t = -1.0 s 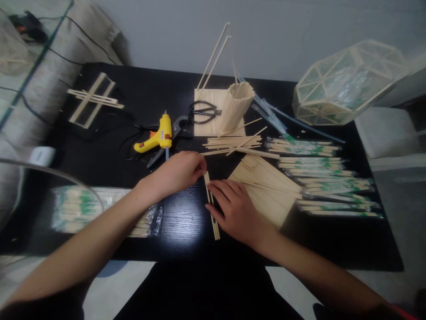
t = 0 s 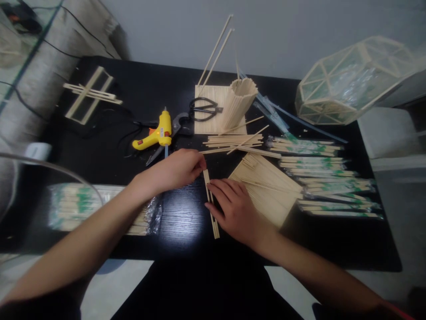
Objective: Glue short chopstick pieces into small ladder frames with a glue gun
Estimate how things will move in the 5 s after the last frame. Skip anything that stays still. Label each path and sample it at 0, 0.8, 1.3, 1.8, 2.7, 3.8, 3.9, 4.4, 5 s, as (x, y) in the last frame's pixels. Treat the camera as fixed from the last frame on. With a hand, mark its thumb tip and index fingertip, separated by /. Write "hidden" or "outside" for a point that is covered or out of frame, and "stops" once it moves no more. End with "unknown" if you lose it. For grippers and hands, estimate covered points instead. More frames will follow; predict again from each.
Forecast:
single bamboo chopstick: (248, 140) (248, 140) (248, 140) (249, 139) (227, 203) (214, 204) stops
left hand: (200, 167)/(202, 170) (200, 167)/(201, 171) (201, 167)/(202, 170) (191, 166)/(195, 170) (196, 188)/(201, 185) (213, 231)/(208, 188) (213, 231)/(209, 188) (211, 230)/(213, 196) (212, 231)/(211, 194)
right hand: (207, 202)/(206, 187) (206, 202)/(206, 186) (206, 203)/(205, 187) (237, 150)/(228, 155) (217, 164)/(222, 160) (218, 236)/(209, 194) (218, 242)/(209, 195) (218, 241)/(209, 199) (216, 239)/(209, 197)

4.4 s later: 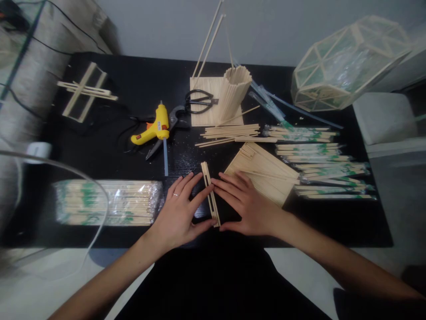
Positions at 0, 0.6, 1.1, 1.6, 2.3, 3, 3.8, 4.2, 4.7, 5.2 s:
single bamboo chopstick: (213, 194) (212, 193) (212, 193) (213, 192) (213, 193) (213, 193) (220, 199) (223, 190) (225, 187) (203, 195)
left hand: (212, 218)/(212, 185) (213, 218)/(211, 184) (213, 218)/(211, 184) (215, 223)/(209, 185) (210, 220)/(210, 185) (209, 207)/(208, 177) (204, 201)/(209, 183) (204, 198)/(209, 190) (203, 198)/(208, 198) (203, 189)/(200, 200)
right hand: (219, 227)/(209, 188) (217, 225)/(208, 187) (217, 224)/(208, 187) (217, 224)/(208, 188) (219, 222)/(209, 189) (220, 223)/(212, 201) (220, 233)/(222, 227) (232, 217)/(226, 213) (244, 214)/(235, 207) (214, 227)/(213, 223)

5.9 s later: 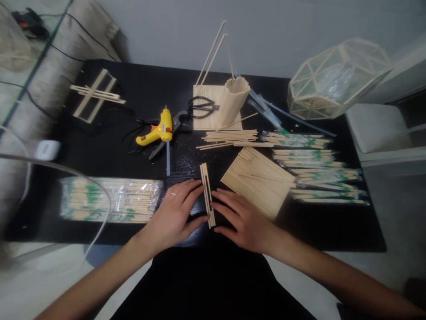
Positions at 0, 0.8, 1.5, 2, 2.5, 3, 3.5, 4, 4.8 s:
left hand: (207, 214)/(207, 187) (211, 224)/(206, 186) (206, 223)/(209, 195) (206, 223)/(210, 195) (206, 224)/(211, 196) (206, 226)/(208, 193) (205, 207)/(210, 186) (209, 206)/(210, 186) (211, 213)/(212, 188)
right hand: (217, 227)/(210, 206) (216, 223)/(209, 207) (216, 223)/(207, 207) (215, 222)/(207, 207) (215, 223)/(207, 206) (212, 225)/(206, 205) (213, 185)/(206, 178) (211, 175)/(209, 179) (211, 172)/(212, 178)

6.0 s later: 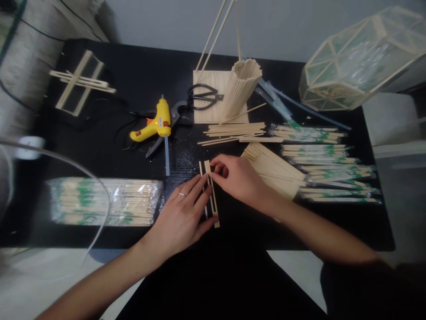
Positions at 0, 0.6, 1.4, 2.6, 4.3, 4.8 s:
narrow slotted chopstick ladder frame: (212, 194) (213, 194) (211, 194) (216, 178) (219, 180) (220, 181)
yellow hot glue gun: (157, 124) (157, 124) (157, 124) (157, 123) (183, 166) (188, 164)
left hand: (215, 214)/(214, 187) (215, 213)/(213, 188) (212, 207)/(212, 190) (152, 137)/(149, 121) (184, 175)/(172, 182) (192, 174)/(169, 180)
right hand: (212, 173)/(210, 169) (212, 172)/(206, 164) (212, 172)/(207, 163) (225, 186)/(212, 180) (222, 191)/(208, 181) (222, 191)/(206, 181)

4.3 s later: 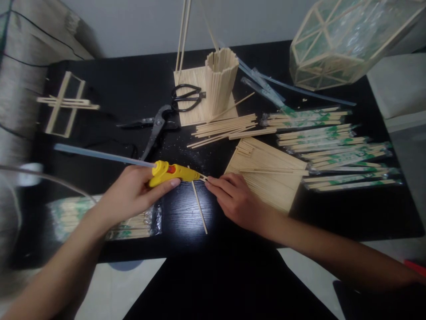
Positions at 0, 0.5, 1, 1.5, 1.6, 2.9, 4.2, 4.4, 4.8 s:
yellow hot glue gun: (172, 173) (175, 171) (170, 167) (166, 164) (166, 164) (170, 167) (175, 172) stops
left hand: (175, 182)/(165, 190) (181, 180)/(161, 189) (177, 177)/(156, 186) (172, 174)/(149, 182) (172, 174)/(148, 183) (175, 180)/(157, 187) (179, 184)/(164, 190) (178, 183)/(164, 189) (181, 183)/(160, 191)

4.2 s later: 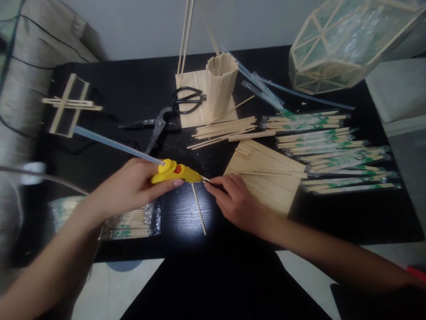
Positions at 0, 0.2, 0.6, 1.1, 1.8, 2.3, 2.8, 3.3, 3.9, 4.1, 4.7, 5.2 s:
yellow hot glue gun: (175, 172) (175, 172) (176, 172) (172, 170) (166, 166) (164, 165) (164, 165) (166, 167) (175, 172) stops
left hand: (178, 184)/(164, 190) (178, 184)/(164, 190) (180, 184)/(160, 191) (179, 181)/(156, 190) (172, 178)/(149, 185) (169, 176)/(148, 183) (169, 176)/(149, 183) (172, 178)/(151, 186) (180, 183)/(159, 190) stops

